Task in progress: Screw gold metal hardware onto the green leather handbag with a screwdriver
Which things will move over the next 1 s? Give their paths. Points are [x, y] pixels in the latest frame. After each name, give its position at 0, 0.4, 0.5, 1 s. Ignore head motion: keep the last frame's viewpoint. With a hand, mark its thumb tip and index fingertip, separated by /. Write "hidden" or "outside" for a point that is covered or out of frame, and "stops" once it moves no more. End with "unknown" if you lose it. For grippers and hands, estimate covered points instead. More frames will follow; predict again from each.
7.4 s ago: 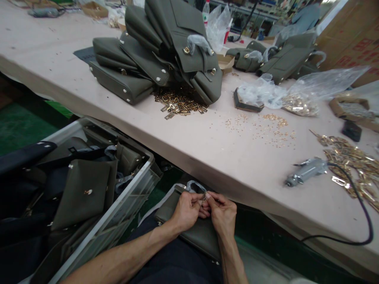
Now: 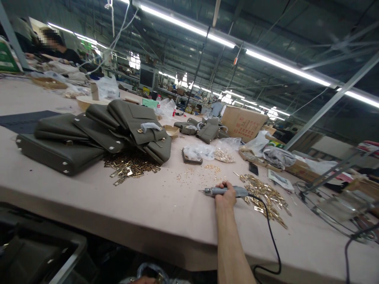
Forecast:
gray electric screwdriver: [227, 192] [232, 205] [237, 220] [204, 275]
right hand: [228, 180]/[229, 185] [233, 193]/[235, 196] [233, 208]/[236, 211] [193, 256]/[194, 256]

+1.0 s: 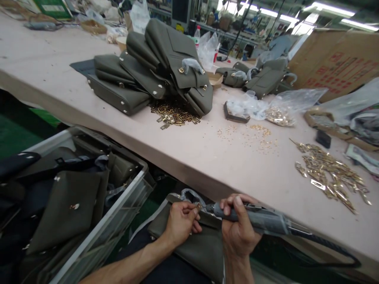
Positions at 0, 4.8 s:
gray electric screwdriver: [250, 218] [303, 170]
green leather handbag: [192, 241] [196, 216]
left hand: [202, 206]/[199, 211] [201, 201]/[200, 203]
right hand: [238, 200]/[240, 201] [307, 159]/[311, 162]

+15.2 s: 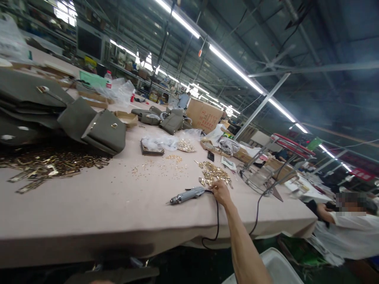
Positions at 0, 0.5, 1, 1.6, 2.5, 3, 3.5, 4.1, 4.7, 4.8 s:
small gold metal plate: [211, 188] [221, 199] [219, 204] outside outside outside outside outside stops
right hand: [213, 190]/[212, 189] [223, 201]/[224, 201] [219, 207]/[223, 209] outside outside outside outside [121, 279]/outside [119, 276]/outside [122, 275]/outside

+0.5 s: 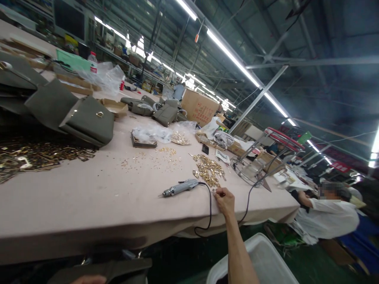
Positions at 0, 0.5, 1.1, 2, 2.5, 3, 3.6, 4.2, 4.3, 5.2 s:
small gold metal plate: [215, 192] [213, 196] [112, 282] outside outside outside [101, 283] [103, 283] [103, 283] [105, 278]
right hand: [216, 194]/[217, 194] [212, 199]/[216, 201] [113, 283]/[114, 279] outside outside outside [109, 275]/outside [107, 272]/outside [110, 271]/[108, 282] [116, 262]/[114, 276]

